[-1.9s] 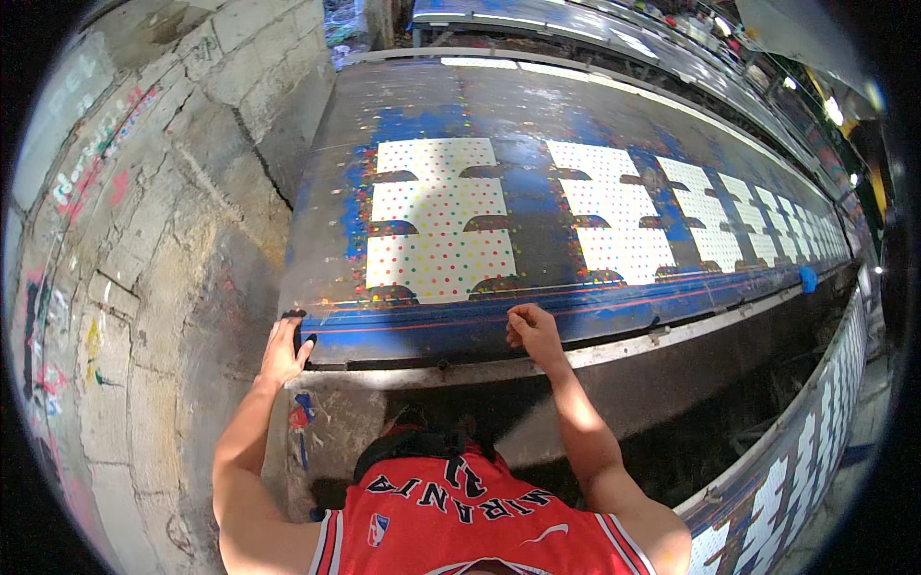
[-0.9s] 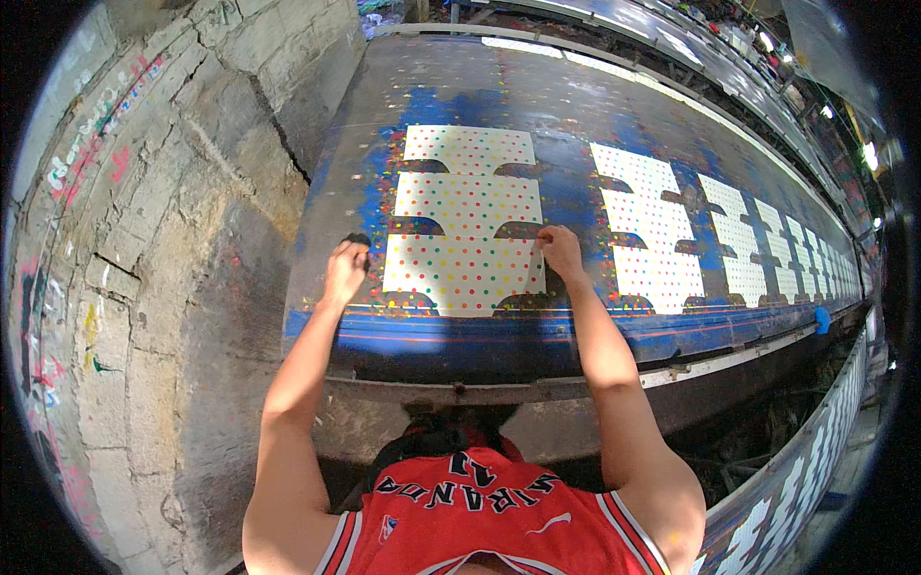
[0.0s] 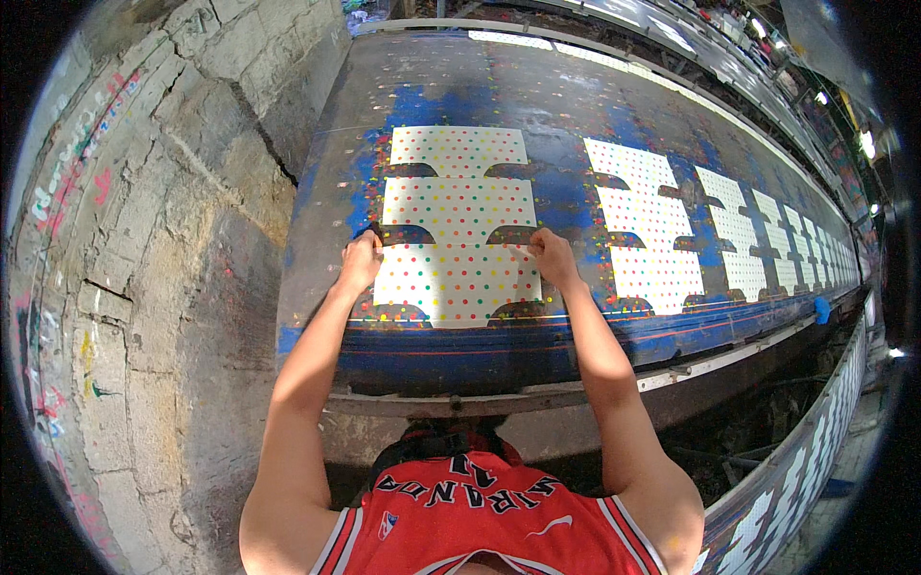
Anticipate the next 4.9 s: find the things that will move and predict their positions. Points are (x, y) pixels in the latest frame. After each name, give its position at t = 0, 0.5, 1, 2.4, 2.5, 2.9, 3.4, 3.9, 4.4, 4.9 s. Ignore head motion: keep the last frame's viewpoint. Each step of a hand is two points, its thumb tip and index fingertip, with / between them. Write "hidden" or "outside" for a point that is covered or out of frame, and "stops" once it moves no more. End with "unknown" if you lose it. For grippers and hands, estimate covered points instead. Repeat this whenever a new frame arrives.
white polka-dot fabric piece: (458, 280) (462, 257) (458, 211) (445, 273) (439, 311) (444, 358) (444, 350) stops
white polka-dot fabric piece: (459, 148) (459, 148) (459, 148) (459, 148) (459, 148) (459, 148) (459, 148) (459, 148) (458, 153) (474, 162)
left hand: (379, 248)/(375, 244) (371, 222)/(372, 224) (384, 185)/(381, 178) (321, 266)/(321, 263) (313, 294)/(312, 289) (347, 320)/(344, 311) (349, 309)/(348, 301) (369, 198)/(369, 196) (390, 133)/(388, 130) (420, 166)/(420, 163)
right hand: (532, 246)/(535, 241) (550, 220)/(548, 218) (531, 185)/(530, 182) (560, 255)/(560, 250) (556, 290)/(556, 285) (528, 317)/(527, 310) (530, 305)/(527, 296) (534, 245)/(533, 242) (527, 188)/(530, 189) (523, 138)/(521, 132)

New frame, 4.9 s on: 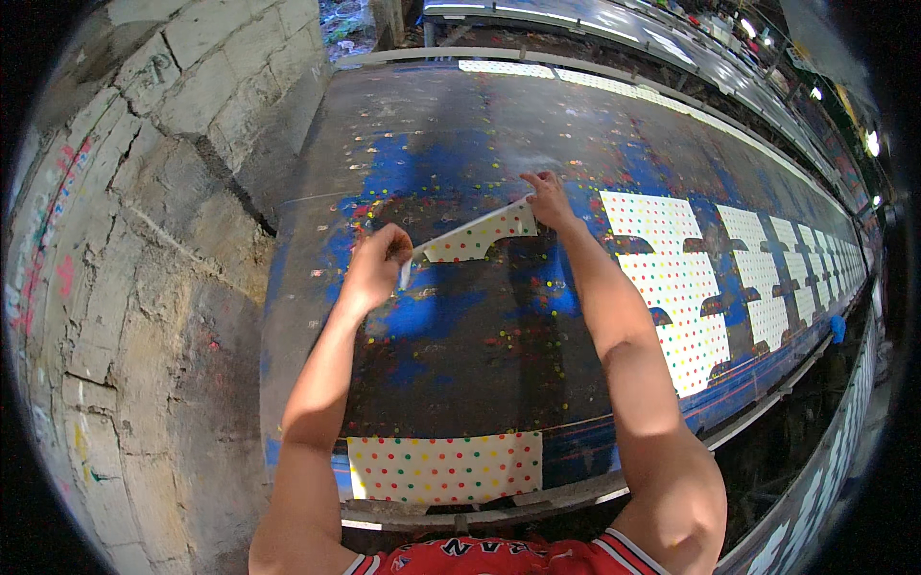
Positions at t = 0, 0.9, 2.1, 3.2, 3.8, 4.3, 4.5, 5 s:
white polka-dot fabric piece: (472, 236) (561, 447) (671, 453) (675, 414) (674, 379) (673, 359) stops
left hand: (404, 255)/(403, 251) (625, 323)/(621, 324) (636, 440)/(636, 444) (620, 409)/(623, 405) (618, 364)/(612, 354) (609, 336)/(602, 326) stops
right hand: (529, 194)/(525, 188) (591, 330)/(523, 351) (708, 430)/(706, 422) (739, 406)/(740, 404) (718, 343)/(716, 341) (712, 323)/(710, 318) (709, 318)/(708, 312) (708, 315)/(708, 311)

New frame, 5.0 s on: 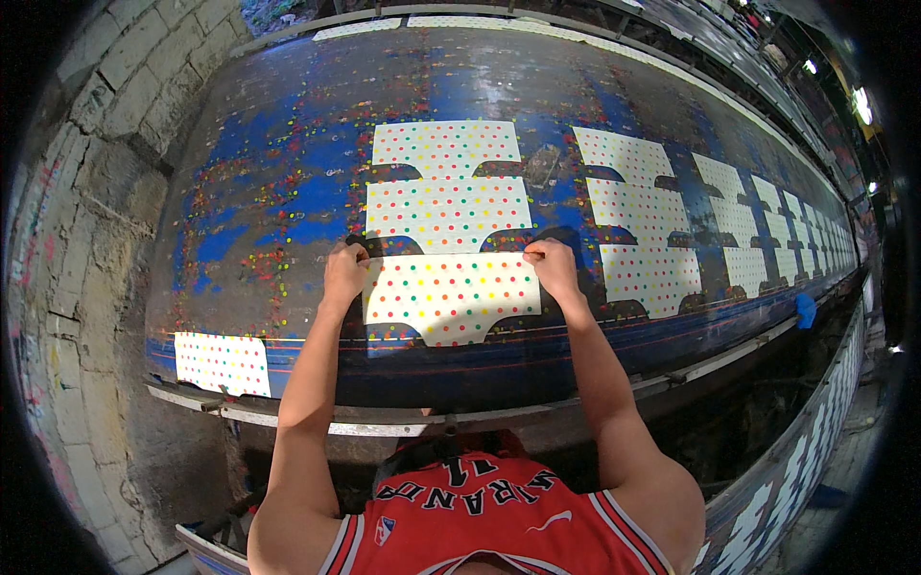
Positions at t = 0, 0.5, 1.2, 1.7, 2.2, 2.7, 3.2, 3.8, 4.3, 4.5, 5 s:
white polka-dot fabric piece: (452, 295) (466, 309) (404, 333) (335, 400) (341, 376) (343, 390) (337, 388) (343, 370) (368, 375) stops
left hand: (363, 262)/(361, 256) (381, 325)/(379, 325) (294, 322)/(291, 321) (252, 360)/(251, 361) (267, 338)/(265, 342) (263, 358)/(261, 360) (261, 352)/(259, 355) (270, 333)/(270, 331) (314, 268)/(312, 260) (351, 217)/(350, 214) (368, 190)/(365, 188)
right hand: (527, 255)/(529, 250) (526, 255)/(525, 248) (524, 303)/(524, 297) (428, 366)/(428, 360) (432, 342)/(429, 333) (443, 354)/(438, 345) (433, 360)/(430, 348) (426, 333)/(425, 326) (495, 269)/(492, 266) (516, 218)/(517, 219) (519, 182)/(521, 181)

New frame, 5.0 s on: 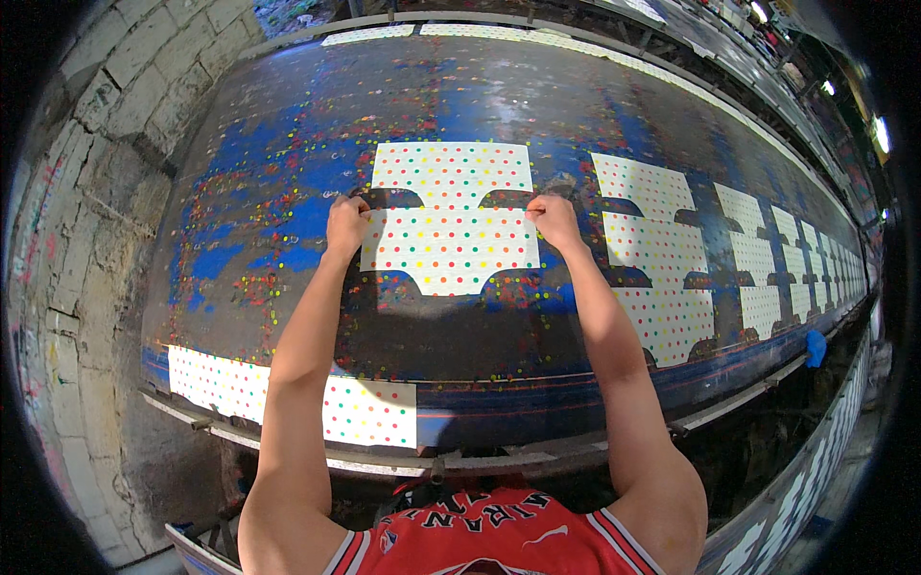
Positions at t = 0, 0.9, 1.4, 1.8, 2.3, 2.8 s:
white polka-dot fabric piece: (449, 246) (456, 213) (449, 176) (452, 175) (455, 177) (503, 346)
left hand: (367, 214)/(364, 211) (363, 173)/(367, 168) (376, 150)/(374, 146) (376, 157)/(376, 155) (364, 181)/(369, 178) (375, 317)/(374, 315)
right hand: (530, 212)/(531, 211) (536, 175)/(537, 170) (525, 154)/(521, 149) (520, 151)/(520, 144) (526, 145)/(525, 143) (619, 308)/(619, 308)

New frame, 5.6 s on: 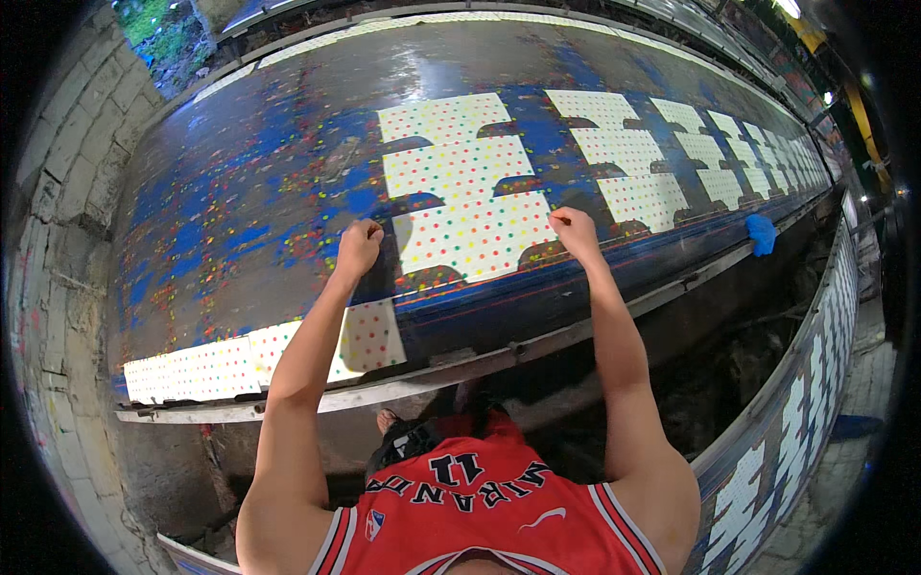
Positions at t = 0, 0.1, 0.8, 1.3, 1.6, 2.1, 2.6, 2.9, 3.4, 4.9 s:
white polka-dot fabric piece: (475, 234) (475, 234) (477, 230) (477, 231) (476, 237) (491, 275) (603, 280) (663, 242) (655, 198) (656, 170)
left hand: (379, 233)/(377, 230) (384, 229)/(382, 225) (390, 219)/(384, 215) (396, 218)/(392, 214) (393, 238)/(396, 229) (387, 264)/(390, 257) (478, 243)/(484, 240) (579, 218)/(577, 215) (584, 184)/(580, 181) (553, 178)/(558, 169)
right hand: (554, 221)/(553, 219) (554, 217)/(553, 216) (534, 192)/(539, 192) (538, 196)/(543, 196) (548, 204)/(547, 197) (603, 236)/(600, 231) (672, 253)/(669, 248) (705, 223)/(702, 220) (676, 180)/(674, 178) (671, 152)/(672, 149)

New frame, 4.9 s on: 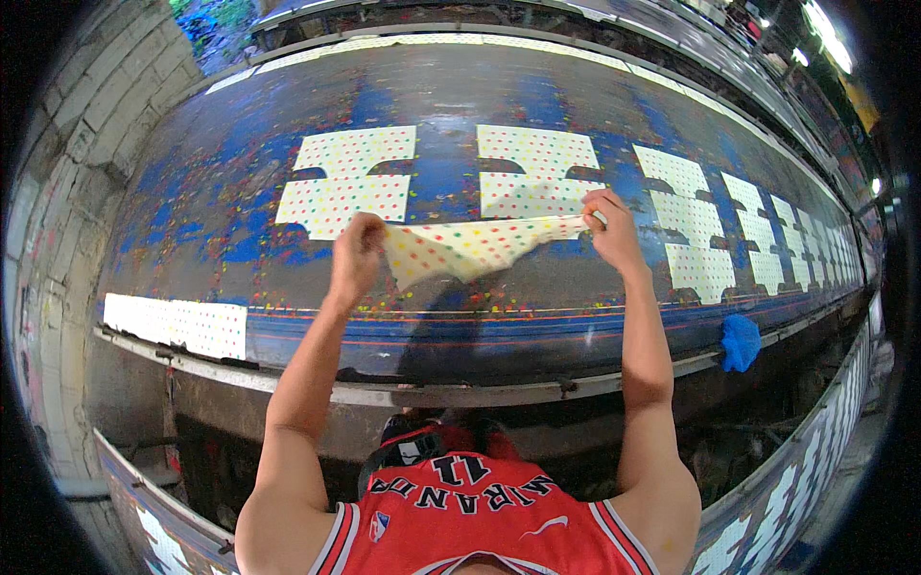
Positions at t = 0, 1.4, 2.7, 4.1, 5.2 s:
white polka-dot fabric piece: (482, 246) (302, 337) (328, 341) stops
white polka-dot fabric piece: (341, 203) (341, 203) (341, 203) (350, 211) (365, 159)
left hand: (377, 237)/(380, 227) (234, 309)/(235, 299) (263, 308)/(265, 301) (296, 188)/(295, 185) (313, 142)/(312, 140)
right hand: (589, 219)/(589, 215) (388, 318)/(387, 316) (410, 318)/(408, 316) (413, 182)/(421, 182) (424, 131)/(426, 131)

